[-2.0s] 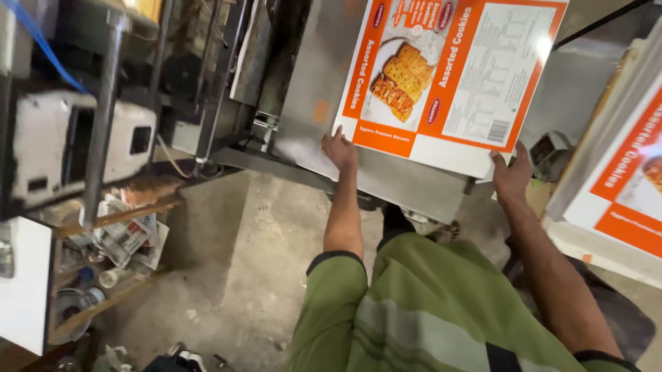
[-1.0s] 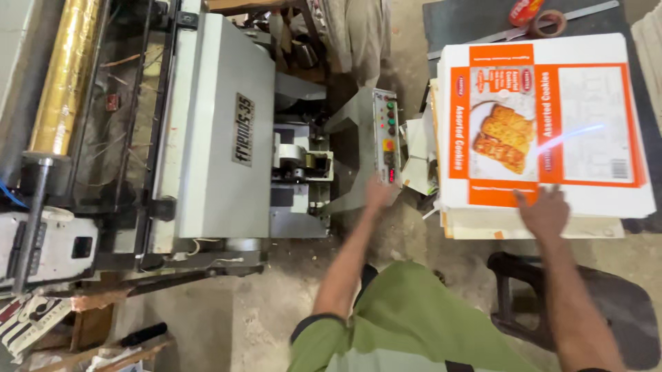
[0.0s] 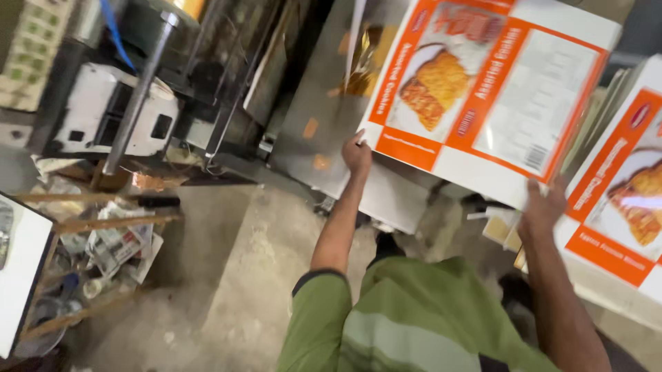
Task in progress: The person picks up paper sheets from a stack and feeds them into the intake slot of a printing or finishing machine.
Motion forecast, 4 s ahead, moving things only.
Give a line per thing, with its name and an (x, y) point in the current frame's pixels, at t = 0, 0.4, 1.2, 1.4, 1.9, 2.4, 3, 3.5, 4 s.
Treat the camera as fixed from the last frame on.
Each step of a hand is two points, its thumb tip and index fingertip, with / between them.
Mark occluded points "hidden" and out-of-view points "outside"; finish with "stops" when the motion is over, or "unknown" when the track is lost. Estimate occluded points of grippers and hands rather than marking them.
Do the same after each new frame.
orange and white cookie box sheet: (491, 88) (446, 93) (402, 88) (389, 86) (352, 82) hidden hidden hidden hidden
orange and white cookie box sheet: (624, 191) (624, 191) (624, 191) outside (611, 121) (455, 98) (400, 57) hidden hidden
orange and white cookie box sheet: hidden hidden hidden hidden outside outside outside outside (633, 172)
left hand: (367, 142)/(365, 129) (340, 153)/(338, 143) (519, 192)/(512, 180) (560, 220)/(553, 198) (472, 120)/(467, 102) (358, 160)/(355, 149) (347, 125)/(348, 116) (551, 221)/(545, 202) (557, 173)/(566, 159)
right hand: (531, 184)/(549, 172) (484, 178)/(494, 168) (639, 271)/outside (640, 267)/outside (645, 253)/(645, 240) (506, 174)/(523, 161) (526, 199)/(538, 185) (635, 268)/outside outside

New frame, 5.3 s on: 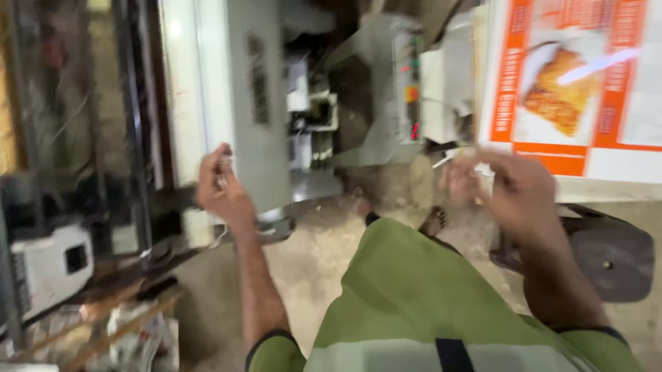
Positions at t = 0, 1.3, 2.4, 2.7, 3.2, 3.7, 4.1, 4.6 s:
orange and white cookie box sheet: (584, 83) (342, 75) hidden hidden (262, 106) hidden hidden hidden
orange and white cookie box sheet: hidden (549, 79) (549, 79) (558, 70) (446, 56) (354, 93) (296, 115) hidden
left hand: (233, 159)/(233, 148) (282, 165)/(277, 155) (432, 136)/(422, 125) (475, 145)/(463, 135) (341, 139)/(330, 122) (291, 182)/(285, 174) (254, 181)/(250, 173) (476, 142)/(459, 124)
right hand: (493, 200)/(488, 185) (414, 130)/(425, 112) (564, 150)/(604, 143) (577, 153)/(600, 148) (530, 148)/(533, 136) (425, 156)/(429, 142) (429, 174)/(425, 157) (585, 153)/(621, 142)

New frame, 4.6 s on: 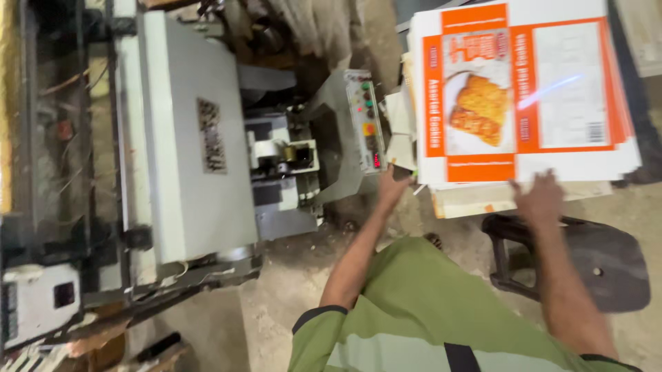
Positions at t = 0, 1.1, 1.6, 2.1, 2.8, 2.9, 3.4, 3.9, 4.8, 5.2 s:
orange and white cookie box sheet: (522, 91) (317, 112) (267, 135) (267, 135) (267, 135) (267, 135) hidden hidden hidden hidden
orange and white cookie box sheet: hidden (518, 116) (518, 116) (518, 116) (454, 108) (408, 93) (322, 129) (246, 138) hidden hidden
orange and white cookie box sheet: hidden hidden hidden hidden (539, 112) (539, 112) (539, 112) (539, 112) (533, 118) (398, 85)
left hand: (412, 176)/(396, 160) (272, 202)/(265, 195) (233, 219)/(232, 213) (383, 164)/(379, 168) (356, 153)/(343, 138) (322, 163)/(310, 149) (279, 219)/(271, 211) (220, 206)/(219, 199) (451, 153)/(445, 139) (311, 189)/(302, 178)
right hand: (512, 179)/(544, 166) (386, 157)/(394, 141) (352, 178)/(351, 168) (539, 177)/(576, 171) (542, 181)/(539, 171) (511, 166)/(510, 153) (391, 167)/(399, 151) (403, 176)/(406, 155) (614, 210)/(620, 207) (470, 157)/(485, 138)

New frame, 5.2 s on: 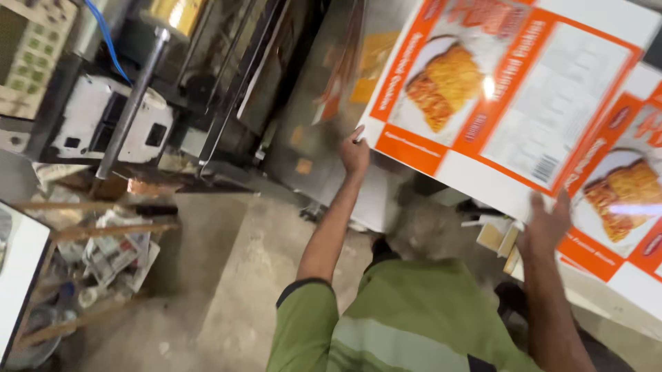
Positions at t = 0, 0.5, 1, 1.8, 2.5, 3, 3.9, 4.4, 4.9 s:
orange and white cookie box sheet: (502, 88) (436, 112) hidden hidden hidden hidden hidden hidden hidden
orange and white cookie box sheet: (615, 196) (615, 196) (615, 196) (631, 180) (441, 99) (379, 87) hidden hidden hidden
orange and white cookie box sheet: hidden hidden hidden (654, 212) (654, 212) (654, 212) outside (543, 117) (464, 129)
left hand: (363, 138)/(361, 123) (336, 151)/(332, 142) (352, 124)/(357, 115) (525, 153)/(526, 139) (345, 162)/(342, 150) (318, 117)/(317, 112) (569, 204)/(565, 185) (403, 158)/(403, 143) (358, 169)/(355, 166)
right hand: (536, 192)/(562, 182) (468, 181)/(481, 173) (588, 217)/(627, 218) (642, 295)/(638, 287) (486, 180)/(499, 173) (507, 194)/(516, 180) outside (582, 218)/(596, 208) (505, 213)/(510, 210)

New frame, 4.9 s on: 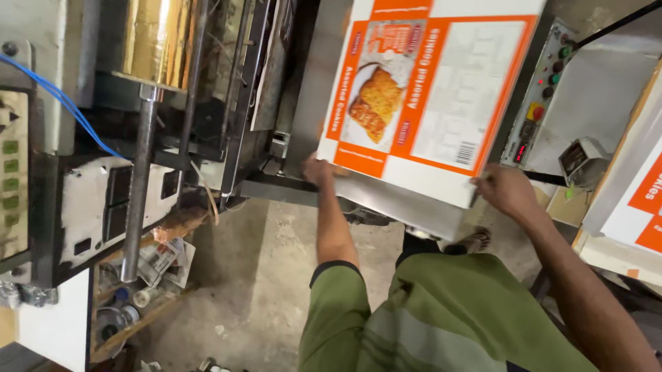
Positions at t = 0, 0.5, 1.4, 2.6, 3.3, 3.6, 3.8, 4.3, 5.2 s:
orange and white cookie box sheet: (424, 93) (395, 81) (312, 45) hidden hidden hidden hidden hidden hidden
orange and white cookie box sheet: (639, 196) (639, 196) (657, 104) hidden hidden (358, 66) hidden hidden hidden
orange and white cookie box sheet: hidden hidden outside outside outside (645, 86) (556, 59) (447, 75) (439, 64)
left hand: (324, 154)/(320, 151) (374, 150)/(378, 140) (497, 104)/(489, 76) (338, 111)/(342, 102) (572, 154)/(567, 144) (485, 107)/(477, 85) (398, 126)/(393, 111) (338, 144)/(335, 139) (592, 169)/(573, 144)
right hand: (473, 182)/(479, 176) (652, 204)/(649, 194) outside (609, 165)/(640, 148) outside outside (601, 162)/(624, 144) (503, 154)/(514, 138) outside

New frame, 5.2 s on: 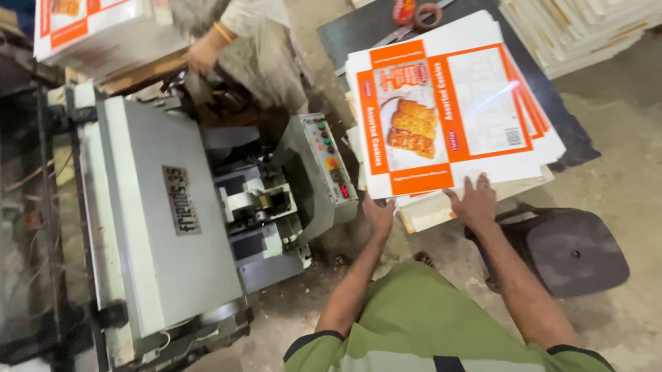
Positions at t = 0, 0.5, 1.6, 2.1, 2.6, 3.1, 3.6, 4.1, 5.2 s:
orange and white cookie box sheet: (200, 208) (167, 216) hidden hidden hidden hidden hidden hidden hidden
orange and white cookie box sheet: (445, 109) (396, 131) (202, 209) hidden hidden hidden hidden hidden hidden
orange and white cookie box sheet: hidden (458, 124) (458, 124) (458, 124) (427, 112) (315, 153) (277, 163) hidden hidden
orange and white cookie box sheet: hidden hidden hidden hidden (494, 116) (494, 116) (494, 116) (494, 116) (345, 146)
left hand: (393, 200)/(370, 190) (310, 182)/(299, 169) (177, 278)/(176, 271) (402, 205)/(394, 196) (366, 163)/(358, 151) (280, 242)/(273, 235) (245, 238)/(243, 241) (403, 189)/(399, 182) (300, 235)/(292, 226)
right hand: (445, 189)/(469, 173) (480, 195)/(475, 188) (329, 212)/(331, 193) (471, 209)/(497, 197) (519, 178)/(515, 169) (380, 170)/(384, 154) (373, 189)/(369, 173) (498, 180)/(521, 164) (410, 178)/(415, 160)

